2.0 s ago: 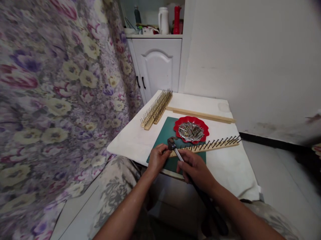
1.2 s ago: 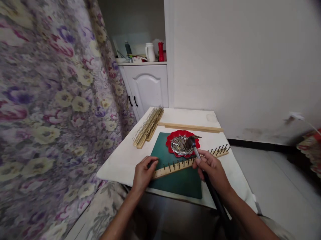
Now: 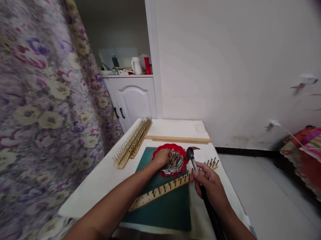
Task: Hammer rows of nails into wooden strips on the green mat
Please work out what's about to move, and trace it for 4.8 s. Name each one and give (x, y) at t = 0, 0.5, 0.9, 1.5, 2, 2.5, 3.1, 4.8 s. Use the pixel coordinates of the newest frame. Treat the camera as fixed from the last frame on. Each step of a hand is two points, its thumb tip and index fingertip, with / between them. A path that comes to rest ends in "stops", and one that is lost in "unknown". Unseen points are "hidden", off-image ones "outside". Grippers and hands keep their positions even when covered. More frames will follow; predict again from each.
claw hammer with black handle: (204, 193) (202, 188) (202, 191) (199, 207) (195, 228) (191, 232) outside (191, 221)
steel nail: hidden hidden (175, 154) (152, 157) (146, 200) (148, 198) (150, 200) (145, 202)
left hand: (170, 158)/(171, 159) (178, 160)/(177, 159) (176, 158)/(175, 158) (156, 157)/(155, 157) (146, 200)/(146, 199) (149, 199)/(150, 199) (150, 200)/(151, 202) unknown
right hand: (194, 169)/(191, 165) (193, 168)/(191, 163) (192, 169)/(190, 165) (187, 177)/(186, 170) (179, 193)/(178, 181) (174, 200)/(173, 187) (157, 224)/(153, 210) (176, 187)/(175, 178)

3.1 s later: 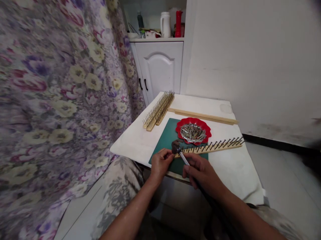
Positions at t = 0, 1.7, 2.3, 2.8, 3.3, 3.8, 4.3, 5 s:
claw hammer with black handle: (198, 184) (215, 171) (230, 165) (236, 159) (232, 158) (222, 158) (218, 165) (208, 178)
steel nail: hidden hidden hidden hidden hidden (202, 126) (201, 145) (166, 152)
right hand: (185, 167)/(180, 158) (204, 146)/(201, 140) (222, 137)/(219, 132) (229, 133)/(225, 129) (225, 135)/(221, 131) (213, 136)/(214, 131) (207, 143)/(208, 134) (197, 152)/(196, 143)

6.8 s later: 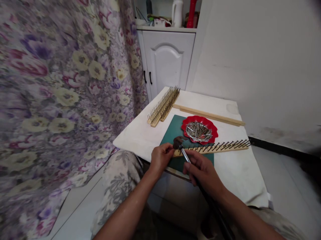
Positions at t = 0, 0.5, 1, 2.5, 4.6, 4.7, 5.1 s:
claw hammer with black handle: (200, 183) (207, 182) (231, 178) (235, 167) (247, 160) (247, 160) (243, 159)
left hand: (173, 150)/(174, 152) (174, 151)/(174, 149) (175, 154)/(176, 150) (177, 153)/(178, 147) (206, 127)/(206, 128) unknown
right hand: (186, 164)/(182, 154) (194, 160)/(190, 150) (218, 150)/(214, 140) (225, 142)/(221, 134) (240, 133)/(235, 128) (240, 134)/(236, 128) (237, 134)/(233, 129)

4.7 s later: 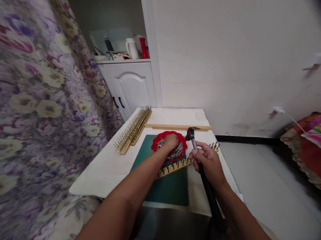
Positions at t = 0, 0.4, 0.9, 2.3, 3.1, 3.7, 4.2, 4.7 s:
claw hammer with black handle: (204, 176) (201, 175) (203, 174) (188, 204) (168, 221) (169, 220) (175, 213) (204, 183)
steel nail: hidden hidden (176, 140) (148, 181) stops
right hand: (193, 150)/(191, 144) (191, 150)/(190, 145) (192, 149)/(190, 144) (172, 174)/(170, 165) (155, 202)/(151, 190) (155, 200)/(152, 189) (161, 190)/(159, 182) (193, 155)/(193, 148)

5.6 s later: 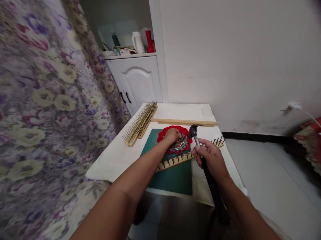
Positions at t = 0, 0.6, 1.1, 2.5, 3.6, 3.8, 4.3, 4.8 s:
claw hammer with black handle: (207, 171) (198, 182) (187, 192) (163, 208) (171, 199) (189, 184) (209, 171) (210, 170)
steel nail: (180, 136) (141, 160) (146, 171) (146, 173) (147, 172) (146, 171) hidden hidden
left hand: (181, 137)/(180, 138) (144, 158)/(142, 159) (147, 171)/(148, 172) (147, 173)/(147, 175) (146, 173)/(148, 172) (139, 162)/(141, 161) (180, 138)/(179, 140) (184, 137)/(181, 136)
right hand: (196, 146)/(195, 141) (186, 156)/(184, 149) (174, 166)/(173, 158) (149, 188)/(147, 180) (158, 179)/(156, 170) (177, 162)/(175, 154) (200, 145)/(200, 140) (201, 143)/(199, 139)

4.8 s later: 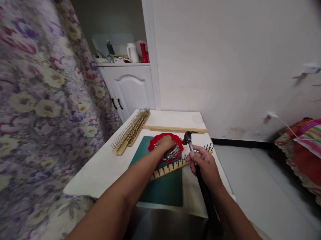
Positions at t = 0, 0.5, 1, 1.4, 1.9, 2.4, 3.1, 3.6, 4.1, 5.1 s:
claw hammer with black handle: (200, 179) (195, 183) (182, 196) (181, 198) (158, 218) (153, 223) (160, 217) (196, 187) (201, 181) (200, 178)
steel nail: hidden (156, 138) (133, 186) (136, 186) (137, 185) (137, 187) (137, 186) (135, 185) hidden hidden
left hand: (176, 145)/(173, 144) (157, 139)/(155, 139) (134, 186)/(134, 186) (136, 187)/(137, 187) (138, 187)/(138, 187) (137, 189)/(139, 189) (138, 188)/(139, 188) (126, 180)/(128, 178) (173, 148)/(174, 150) (179, 147)/(176, 147)
right hand: (191, 152)/(190, 147) (184, 159)/(184, 153) (169, 169)/(170, 162) (168, 172)/(168, 164) (146, 200)/(143, 190) (141, 206)/(138, 194) (148, 195)/(146, 186) (185, 158)/(185, 151) (192, 153)/(192, 149) (191, 152)/(188, 148)

